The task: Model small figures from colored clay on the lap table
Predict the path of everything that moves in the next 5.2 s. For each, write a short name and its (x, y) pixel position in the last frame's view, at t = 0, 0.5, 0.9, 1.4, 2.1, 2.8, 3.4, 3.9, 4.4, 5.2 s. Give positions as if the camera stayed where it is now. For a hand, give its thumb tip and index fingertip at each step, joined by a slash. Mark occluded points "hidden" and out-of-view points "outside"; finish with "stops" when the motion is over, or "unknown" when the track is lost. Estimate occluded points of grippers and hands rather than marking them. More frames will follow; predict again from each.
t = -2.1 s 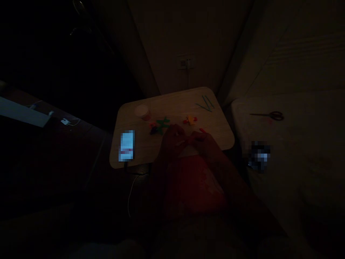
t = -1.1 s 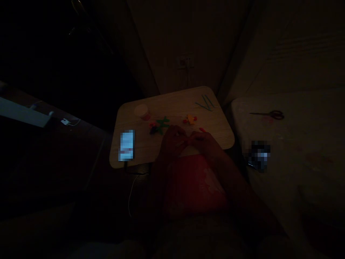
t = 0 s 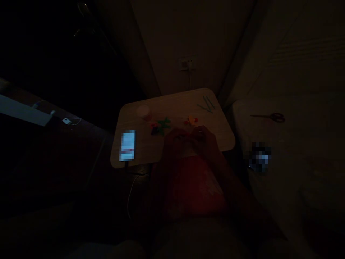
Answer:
teal clay sculpting tool: (188, 140) (187, 139) (192, 134) (184, 139) stops
left hand: (189, 136)/(187, 136) (183, 139)/(182, 137) stops
right hand: (189, 137)/(194, 133) (193, 139)/(193, 139) (199, 137)/(195, 136) (189, 134)/(187, 133) stops

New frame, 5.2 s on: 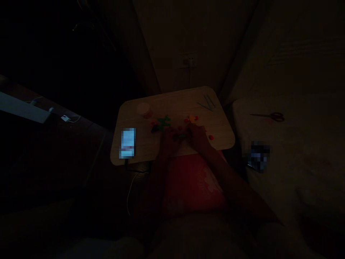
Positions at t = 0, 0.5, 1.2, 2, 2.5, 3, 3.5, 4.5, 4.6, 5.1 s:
teal clay sculpting tool: (183, 135) (182, 136) (190, 131) (185, 135) (186, 133) (183, 135) (190, 134) (189, 133) (189, 133) (186, 134)
right hand: (186, 131)/(185, 131) (186, 132)/(184, 132) (192, 127)/(194, 128) (188, 131)/(187, 132) (190, 130)/(189, 130) (187, 131)/(186, 132) (192, 127)/(193, 129) (193, 128)/(192, 129) (193, 128)/(192, 129) (190, 130)/(189, 130)

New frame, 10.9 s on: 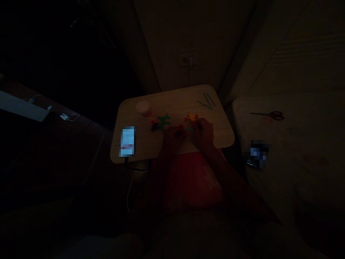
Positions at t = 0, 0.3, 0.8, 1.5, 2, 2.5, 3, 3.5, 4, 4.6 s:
teal clay sculpting tool: (191, 129) (186, 132) (184, 133) (189, 130) (185, 133) (184, 134) (189, 132) (190, 130) (187, 132) (184, 134)
right hand: (195, 124)/(193, 126) (190, 127)/(189, 128) (188, 129)/(186, 130) (193, 125)/(191, 127) (189, 128)/(188, 129) (188, 128)/(186, 129) (193, 125)/(191, 126) (194, 125)/(192, 126) (191, 127)/(189, 128) (188, 128)/(185, 129)

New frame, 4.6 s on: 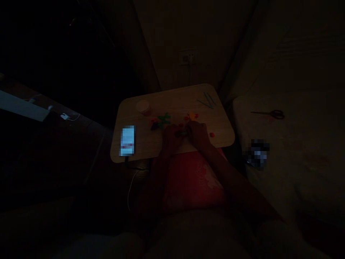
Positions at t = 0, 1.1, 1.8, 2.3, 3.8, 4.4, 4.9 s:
teal clay sculpting tool: (184, 133) (190, 129) (194, 125) (193, 128) hidden hidden hidden
left hand: (184, 134)/(184, 132) (186, 131)/(182, 132) (181, 127)/(179, 126) (183, 129)/(181, 127) (187, 124)/(184, 124) stops
right hand: (188, 127)/(185, 128) (194, 123)/(193, 126) (197, 122)/(197, 121) (197, 124)/(194, 125) (192, 115)/(195, 113) (189, 119)/(191, 115) (188, 118)/(189, 115)

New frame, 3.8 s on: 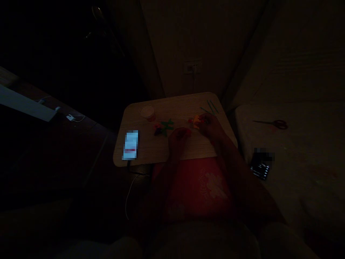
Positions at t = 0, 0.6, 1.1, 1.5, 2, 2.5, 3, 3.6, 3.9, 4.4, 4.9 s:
left hand: (190, 131)/(187, 130) (188, 131)/(185, 130) (189, 131)/(186, 130) (188, 132)/(183, 132) (189, 133)/(184, 130) (180, 130)/(178, 131) (186, 132)/(185, 132) (190, 136)/(197, 126) stops
right hand: (195, 122)/(198, 120) (193, 126)/(195, 122) (191, 125)/(193, 122) (189, 125)/(191, 122) (192, 125)/(193, 121) (194, 124)/(197, 122) (198, 122)/(199, 121) (199, 130)/(199, 126) (200, 131)/(200, 128) (202, 132)/(200, 127) (204, 131)/(204, 129)

